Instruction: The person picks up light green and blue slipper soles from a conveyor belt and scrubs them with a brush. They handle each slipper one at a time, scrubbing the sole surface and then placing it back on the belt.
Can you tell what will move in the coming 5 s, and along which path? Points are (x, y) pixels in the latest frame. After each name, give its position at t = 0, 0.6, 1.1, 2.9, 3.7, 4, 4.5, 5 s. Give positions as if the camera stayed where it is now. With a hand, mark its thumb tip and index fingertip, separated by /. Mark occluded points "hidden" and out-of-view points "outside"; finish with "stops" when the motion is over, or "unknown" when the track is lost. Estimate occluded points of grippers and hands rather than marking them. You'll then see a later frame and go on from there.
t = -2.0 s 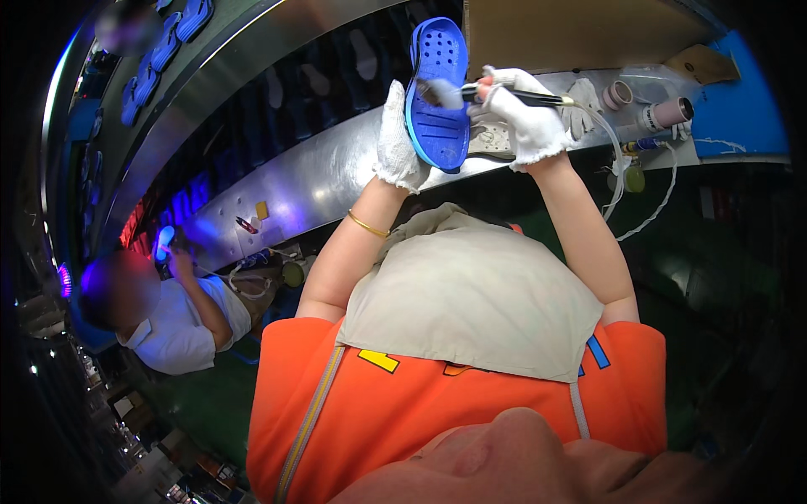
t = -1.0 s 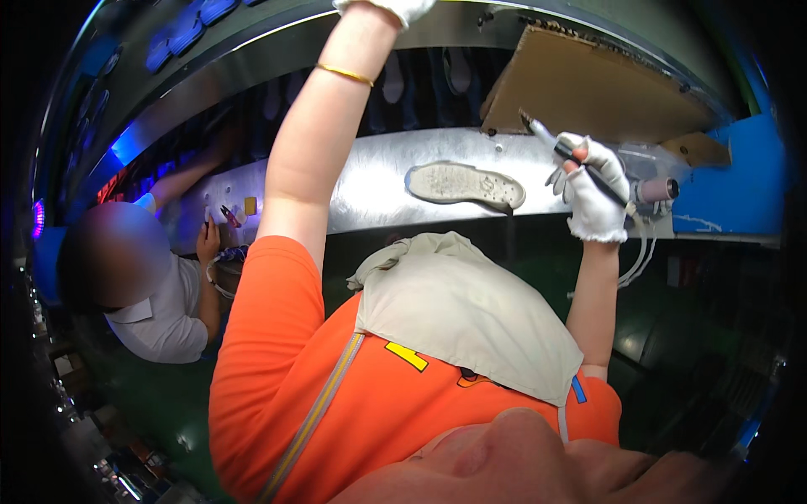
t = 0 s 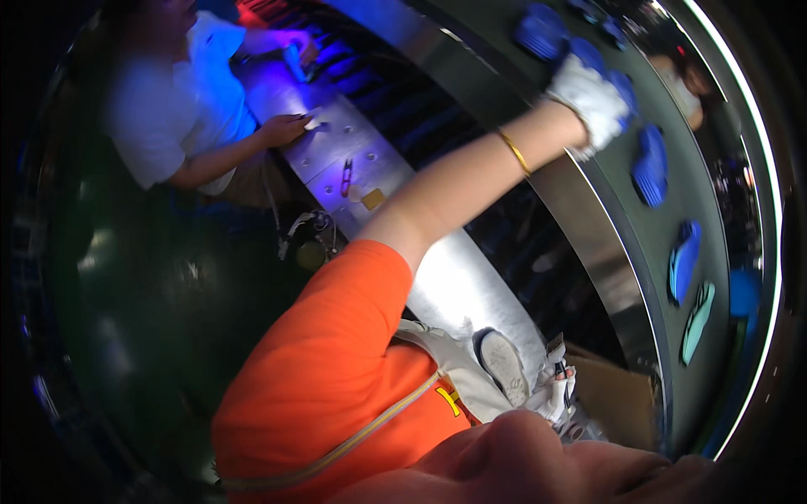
black-handled brush with hose: (559, 372) (560, 334) (560, 345) (549, 386) (563, 397) (567, 385) (580, 380) (575, 382)
blue slipper sole: (651, 165) (651, 165) (651, 165) (651, 165) (640, 192) (686, 249) (558, 304) (551, 380)
left hand: (615, 127)/(613, 111) (602, 138)/(609, 118) (589, 131)/(595, 100) (658, 214)/(663, 210) (655, 195)/(642, 134) (681, 245)/(691, 210) (559, 265)/(571, 296) (553, 323)/(571, 345)
right hand: (560, 376)/(569, 374) (558, 344)/(569, 342) (561, 355)/(571, 353) (545, 386)/(554, 381) (559, 395)/(566, 391) (562, 383)/(572, 379) (576, 375)/(584, 373) (571, 373)/(582, 370)

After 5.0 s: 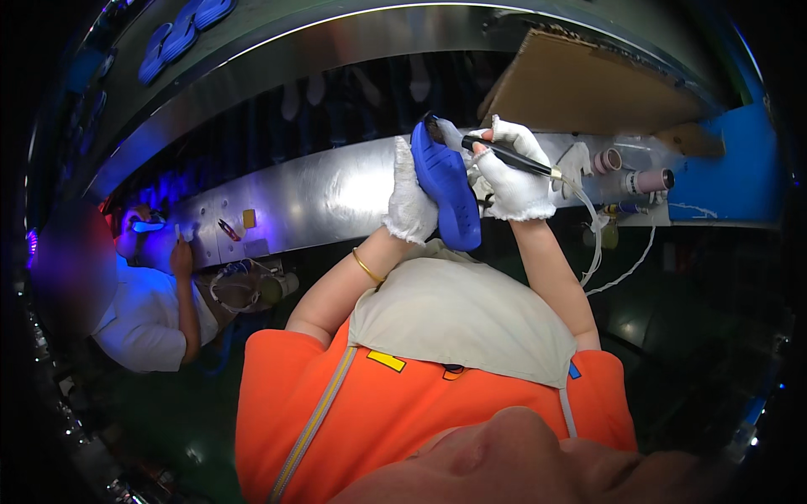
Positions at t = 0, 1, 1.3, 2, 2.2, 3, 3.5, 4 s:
black-handled brush with hose: (496, 151) (522, 219) (520, 207) (495, 204) (497, 210) (504, 193) (511, 177) (493, 184)
blue slipper sole: (445, 184) (466, 212) (452, 174) (422, 132) (448, 143) (445, 158) (413, 154) (439, 165)
left hand: (390, 139)/(449, 128) (428, 176)/(483, 186) (394, 155)/(463, 150) (352, 134)/(453, 116) (397, 126)/(465, 125) (461, 113)/(463, 141) (383, 130)/(428, 131) (402, 139)/(450, 134)
right hand: (476, 150)/(487, 133) (505, 220)/(508, 210) (498, 204)/(502, 200) (481, 205)/(486, 198) (480, 220)/(480, 213) (492, 205)/(492, 197) (498, 184)/(507, 169) (475, 188)/(483, 165)

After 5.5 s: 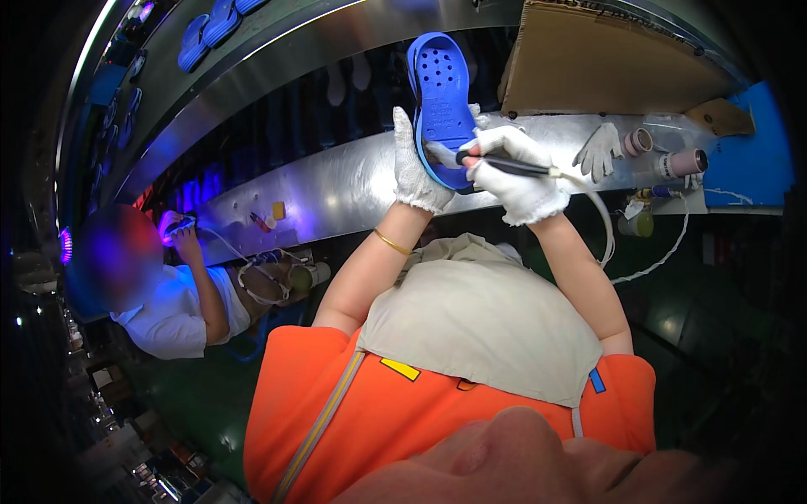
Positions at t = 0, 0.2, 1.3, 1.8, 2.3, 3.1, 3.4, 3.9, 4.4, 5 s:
black-handled brush with hose: (496, 163) (492, 164) (506, 173) (509, 161) (540, 158) (547, 153) (544, 160) (534, 152) (550, 181) (607, 156)
blue slipper sole: (443, 111) (444, 105) (446, 92) (474, 130) (475, 133) (479, 125) (477, 126) (479, 135) (468, 157) hidden
left hand: (390, 111)/(456, 96) (387, 109)/(454, 93) (394, 80)/(463, 83) (454, 93)/(478, 117) (455, 96)/(489, 118) (441, 113)/(482, 111) (440, 116)/(483, 113) (443, 120)/(479, 115) (432, 128)/(480, 132) outside
right hand: (472, 163)/(476, 150) (472, 167)/(478, 155) (495, 174)/(495, 161) (490, 178)/(487, 165) (524, 172)/(520, 161) (525, 153)/(527, 147) (520, 155)/(522, 147) (508, 147)/(513, 138) (541, 183)/(536, 172) (597, 157)/(605, 140)

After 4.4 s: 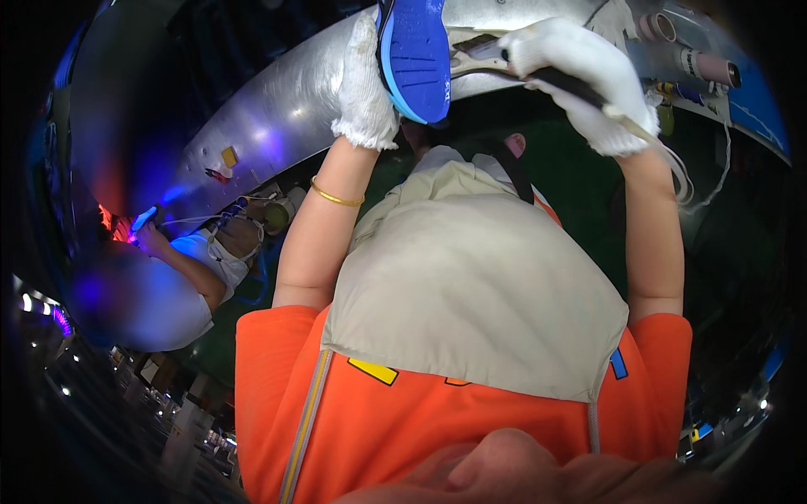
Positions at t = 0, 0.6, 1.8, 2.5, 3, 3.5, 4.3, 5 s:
black-handled brush with hose: (555, 78) (645, 50) outside (593, 18) (603, 10) outside (520, 122) (516, 90)
blue slipper sole: hidden hidden hidden hidden (233, 18) (468, 59) (442, 111) (400, 19)
right hand: (539, 81)/(531, 65) (628, 48)/(642, 27) outside (576, 20)/(585, 2) (604, 11)/outside outside (493, 125)/(504, 108) (490, 93)/(496, 77)

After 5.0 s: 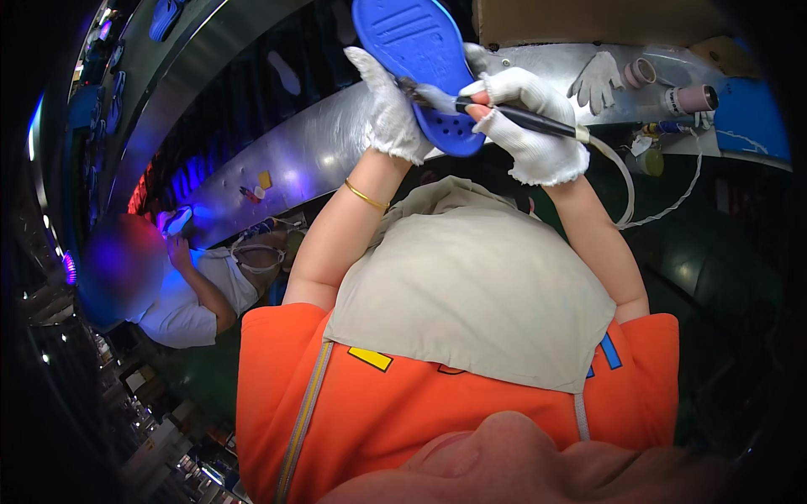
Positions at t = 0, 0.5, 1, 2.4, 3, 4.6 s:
black-handled brush with hose: (494, 111) (483, 81) (480, 95) (520, 65) (477, 106) (490, 113)
blue slipper sole: (422, 66) (376, 54) (416, 68) (425, 82) (425, 75) (404, 34)
left hand: (339, 56)/(448, 31) (272, 55)/(415, 6) (356, 3)/(447, 20) (371, 58)/(426, 50) (368, 52)/(444, 41) outside
right hand: (477, 114)/(481, 102) (474, 84)/(474, 63) (470, 106)/(467, 94) (500, 65)/(503, 49) (456, 110)/(455, 89) (472, 120)/(469, 105)

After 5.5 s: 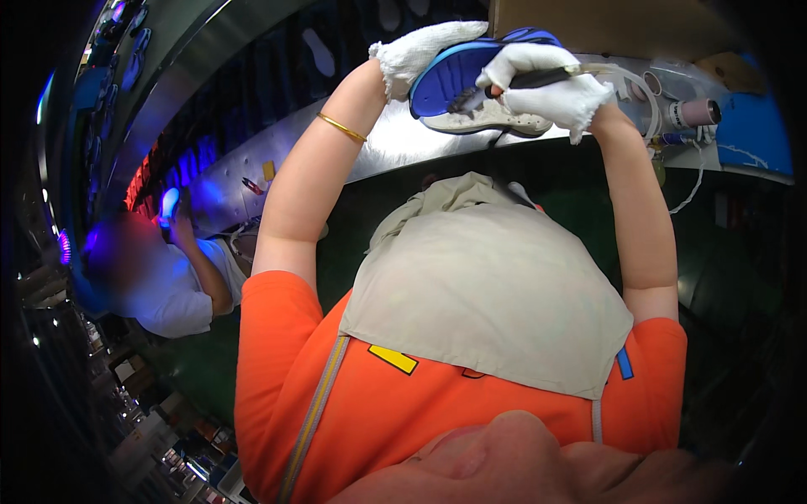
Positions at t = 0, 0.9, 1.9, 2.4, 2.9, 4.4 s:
black-handled brush with hose: (520, 83) (539, 73) (615, 35) (580, 63) (579, 76) (561, 68)
blue slipper sole: (473, 69) (461, 58) outside outside outside hidden
blue slipper sole: hidden hidden hidden outside outside (458, 72)
left hand: (480, 29)/(491, 59) (419, 43)/(473, 36) outside outside outside (388, 20)/(483, 23)
right hand: (506, 93)/(501, 85) (514, 64)/(515, 54) (607, 47)/(617, 26) (565, 67)/(572, 47) (558, 76)/(566, 59) (546, 66)/(550, 46)

